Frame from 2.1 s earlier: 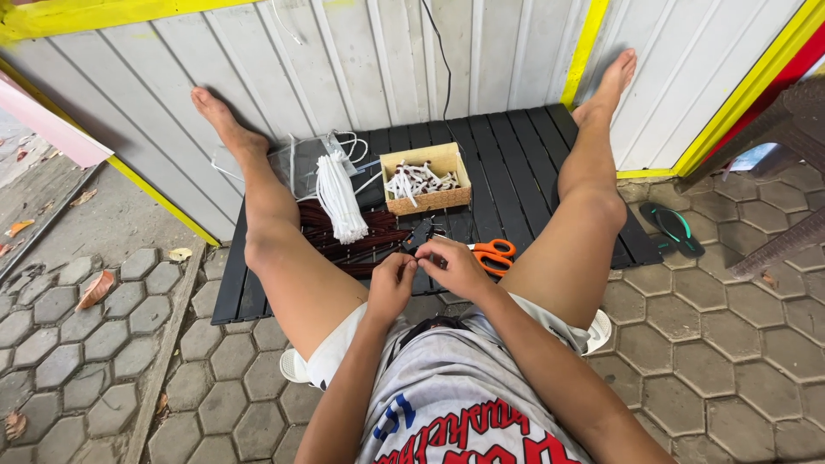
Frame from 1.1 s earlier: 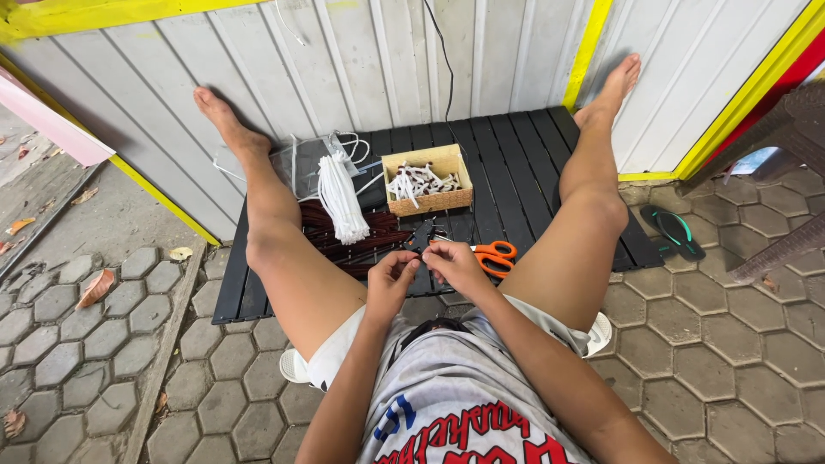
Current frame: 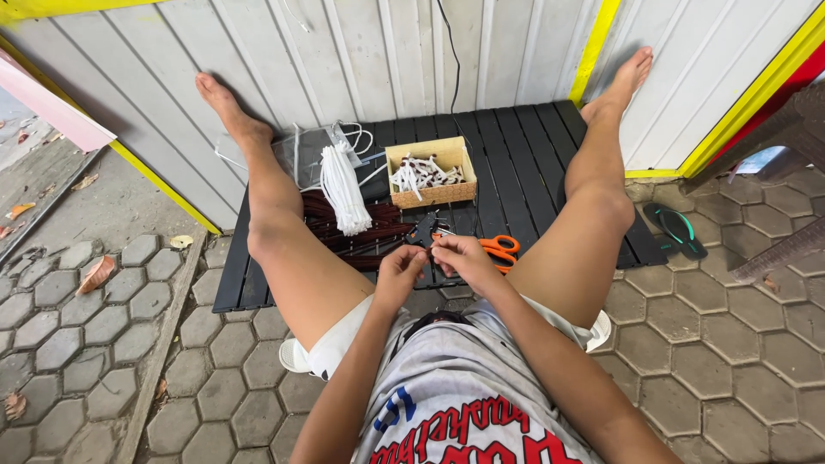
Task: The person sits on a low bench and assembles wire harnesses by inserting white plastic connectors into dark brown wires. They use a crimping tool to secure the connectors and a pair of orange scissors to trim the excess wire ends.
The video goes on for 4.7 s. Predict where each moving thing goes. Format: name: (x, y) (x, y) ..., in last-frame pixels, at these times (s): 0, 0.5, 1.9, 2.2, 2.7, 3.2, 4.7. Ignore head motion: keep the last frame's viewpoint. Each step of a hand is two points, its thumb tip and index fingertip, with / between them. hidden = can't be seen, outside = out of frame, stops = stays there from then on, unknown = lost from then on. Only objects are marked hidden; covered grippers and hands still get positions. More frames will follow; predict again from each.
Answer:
left hand: (424, 253)/(427, 254) (421, 253)/(426, 254) (420, 268)/(423, 270) (422, 269)/(426, 270) (418, 274)/(423, 275) (411, 253)/(423, 268) (397, 261)/(398, 258)
right hand: (432, 250)/(428, 251) (429, 258)/(426, 258) (423, 269)/(425, 267) (427, 269)/(430, 272) (426, 271)/(429, 273) (467, 223)/(468, 225) (421, 263)/(431, 238)

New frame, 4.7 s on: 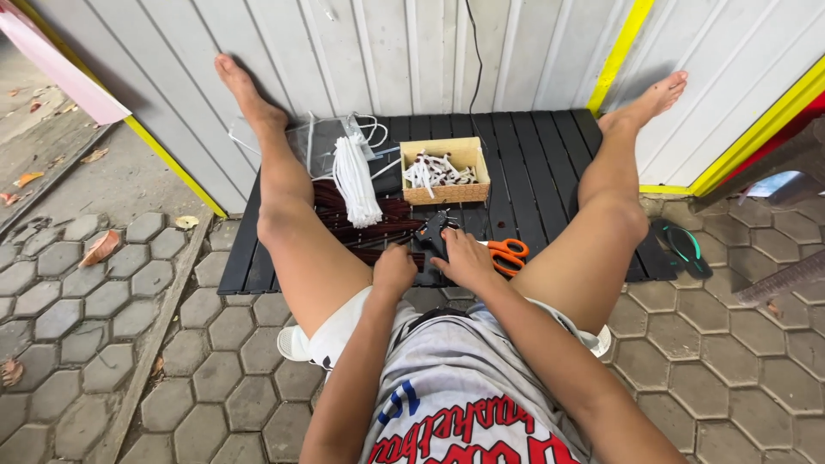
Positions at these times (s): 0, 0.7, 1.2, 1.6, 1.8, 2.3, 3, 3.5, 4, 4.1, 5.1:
black glue gun: (434, 236) (493, 186) (465, 202) (441, 217) (426, 218) (411, 219) (409, 219) (446, 243) (452, 239) (452, 239) (509, 196)
orange-handled scissors: (495, 251) (495, 251) (495, 251) (495, 251) (481, 249) (469, 253) (496, 233) (518, 212) (495, 226) (480, 234) (542, 215)
left hand: (407, 257)/(409, 254) (415, 265)/(410, 263) (475, 248)/(454, 229) (458, 236)/(451, 230) (446, 238)/(436, 237) (432, 237)/(420, 232) (416, 236)/(416, 231) (454, 253)/(449, 254) (434, 244)/(435, 237) (435, 237)/(436, 218) (411, 249)/(399, 240)
right hand: (433, 261)/(445, 236) (506, 212)/(504, 198) (467, 224)/(472, 205) (465, 237)/(457, 224) (474, 258)/(474, 241) (486, 262)/(488, 239) (492, 242)/(504, 227) (504, 231)/(519, 216) (461, 244)/(486, 240) (452, 256)/(477, 243) (513, 216)/(528, 215)

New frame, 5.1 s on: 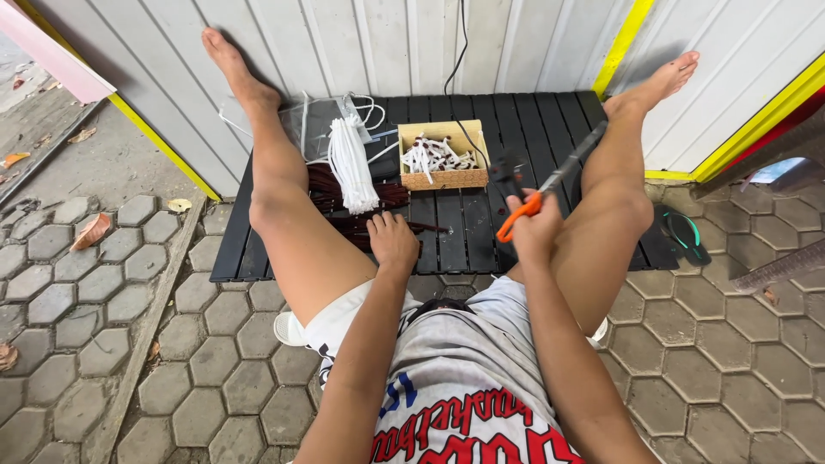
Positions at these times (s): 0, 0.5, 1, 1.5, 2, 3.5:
black glue gun: (507, 177) (462, 209) (458, 216) (458, 216) hidden hidden
orange-handled scissors: (539, 195) (489, 203) (480, 214) (474, 210) (470, 202) (491, 203)
bundle of white cord: (352, 165) (352, 165) (352, 165) (356, 166) (409, 200) (430, 178)
left hand: (407, 230)/(395, 221) (425, 231)/(414, 230) (413, 213)/(407, 208) (368, 196)/(365, 199) (431, 229)/(429, 226) (389, 228)/(404, 227)
right hand: (510, 197)/(525, 196) (477, 220)/(492, 218) (474, 230)/(487, 229) (464, 224)/(475, 223) (460, 205)/(445, 192) (476, 223)/(470, 212)

